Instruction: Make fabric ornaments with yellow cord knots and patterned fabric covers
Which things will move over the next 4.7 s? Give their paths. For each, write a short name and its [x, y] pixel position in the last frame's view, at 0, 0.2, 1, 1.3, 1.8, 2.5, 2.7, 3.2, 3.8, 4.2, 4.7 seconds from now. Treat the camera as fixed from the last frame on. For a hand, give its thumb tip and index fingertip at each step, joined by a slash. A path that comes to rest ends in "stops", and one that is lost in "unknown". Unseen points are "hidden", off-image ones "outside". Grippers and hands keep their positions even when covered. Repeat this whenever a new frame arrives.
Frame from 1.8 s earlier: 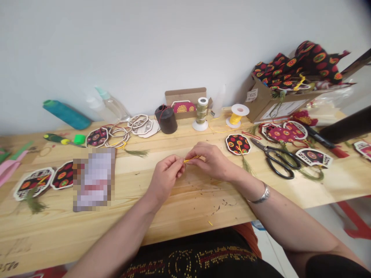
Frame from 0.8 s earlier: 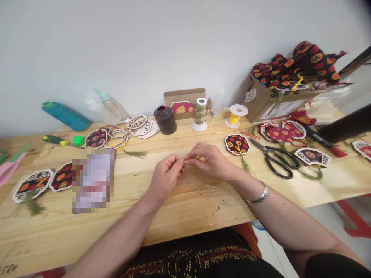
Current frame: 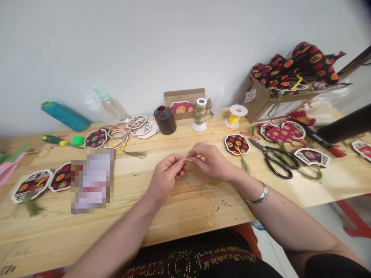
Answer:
yellow knotted cord loop: [187, 160] [186, 161] [187, 161] [186, 161] [185, 160] [186, 155] [185, 156] [184, 161] [187, 163] [190, 175] [188, 167]
left hand: [185, 160]/[186, 165] [184, 160]/[186, 167] [184, 162]/[187, 167] [184, 162]/[186, 167] [184, 160]/[185, 168] [187, 159]/[185, 151] [186, 159]/[184, 152] [186, 159]/[183, 157] [185, 157]/[184, 160] [189, 162]/[188, 168] [186, 159]/[186, 159]
right hand: [189, 158]/[188, 162] [190, 159]/[188, 162] [189, 159]/[186, 162] [189, 159]/[186, 162] [188, 159]/[187, 163] [185, 157]/[186, 160] [185, 159]/[187, 163] [183, 165]/[185, 164] [185, 155]/[185, 164] [185, 162]/[185, 159] [184, 164]/[184, 165]

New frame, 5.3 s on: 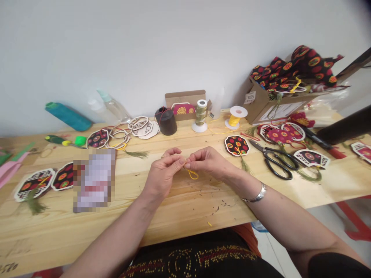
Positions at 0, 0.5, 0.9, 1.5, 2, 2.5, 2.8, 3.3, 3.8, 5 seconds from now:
yellow knotted cord loop: [191, 171] [188, 162] [187, 162] [186, 165] [186, 166] [184, 168] [184, 169] [183, 172] [182, 175] [186, 158]
left hand: [186, 159]/[187, 161] [180, 153]/[182, 153] [187, 161]/[192, 155] [186, 160]/[190, 158] [187, 161]/[190, 160] [186, 160]/[188, 161] [187, 160]/[188, 162] [190, 164]/[191, 166] [192, 166]/[190, 173] [186, 162]/[188, 160]
right hand: [184, 166]/[187, 170] [184, 161]/[186, 163] [185, 157]/[185, 156] [184, 160]/[185, 157] [184, 160]/[184, 158] [183, 162]/[183, 161] [185, 162]/[182, 162] [187, 164]/[185, 162] [188, 163]/[191, 161] [189, 154]/[190, 160]

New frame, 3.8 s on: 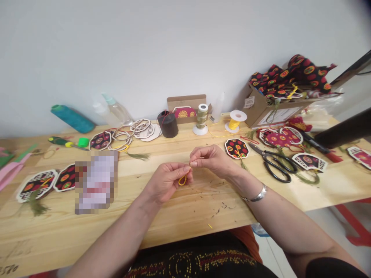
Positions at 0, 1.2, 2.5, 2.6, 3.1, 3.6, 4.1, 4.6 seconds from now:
yellow knotted cord loop: [184, 177] [188, 161] [187, 162] [187, 162] [187, 161] [188, 163] [187, 161] [185, 161]
translucent white glue bottle: [217, 109] [217, 109] [217, 109] [217, 109] [217, 109] [217, 109] [219, 104] [203, 152]
left hand: [193, 168]/[191, 175] [188, 164]/[189, 162] stops
right hand: [190, 165]/[192, 164] [191, 157]/[192, 162] [194, 152]/[192, 158] [201, 143]/[196, 149] [197, 144]/[195, 151] [214, 112]/[220, 101] [215, 103]/[215, 104] [207, 148]/[203, 118]

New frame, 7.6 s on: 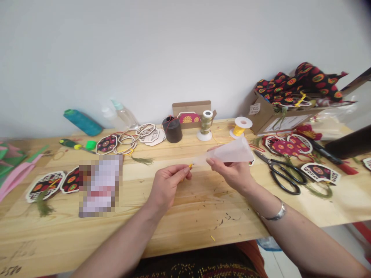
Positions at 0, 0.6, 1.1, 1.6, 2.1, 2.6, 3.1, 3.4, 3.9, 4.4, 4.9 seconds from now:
yellow knotted cord loop: [190, 167] [191, 168] [192, 171] [192, 170] [191, 168] [193, 170] [193, 171] [193, 170] [193, 173] [190, 175] [190, 175]
right hand: [207, 159]/[208, 157] [209, 156]/[211, 159] [206, 163]/[211, 164] [208, 159]/[212, 162] [211, 157]/[217, 164] [207, 160]/[213, 165] [206, 163]/[211, 166] [208, 159]/[215, 166] [207, 161]/[215, 169] [209, 159]/[216, 166] [212, 156]/[219, 164]

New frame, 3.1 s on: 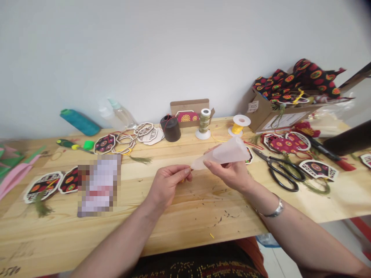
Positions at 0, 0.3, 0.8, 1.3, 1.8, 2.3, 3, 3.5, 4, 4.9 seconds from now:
translucent white glue bottle: [223, 154] [226, 152] [223, 153] [226, 151] [229, 149] [225, 152] [205, 139] [187, 127] stops
right hand: [204, 161]/[208, 164] [206, 157]/[212, 164] [205, 160]/[213, 167] [207, 158]/[214, 165] [209, 154]/[217, 162] [206, 159]/[208, 157] [205, 155]/[199, 132] [188, 134]/[179, 130] [194, 138]/[180, 130] [195, 169]/[192, 163]

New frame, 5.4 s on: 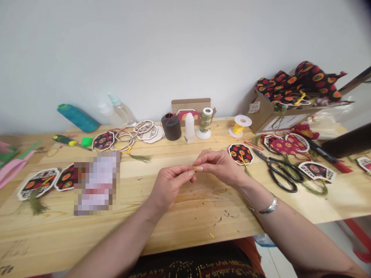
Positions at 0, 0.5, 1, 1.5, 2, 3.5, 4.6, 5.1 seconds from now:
yellow knotted cord loop: [195, 168] [194, 169] [193, 168] [194, 169] [196, 170] [193, 170] [190, 177] [190, 177]
right hand: [196, 169]/[194, 165] [195, 166]/[197, 169] [197, 164]/[198, 169] [197, 166]/[200, 170] [199, 161]/[202, 167] [196, 165]/[198, 169] stops

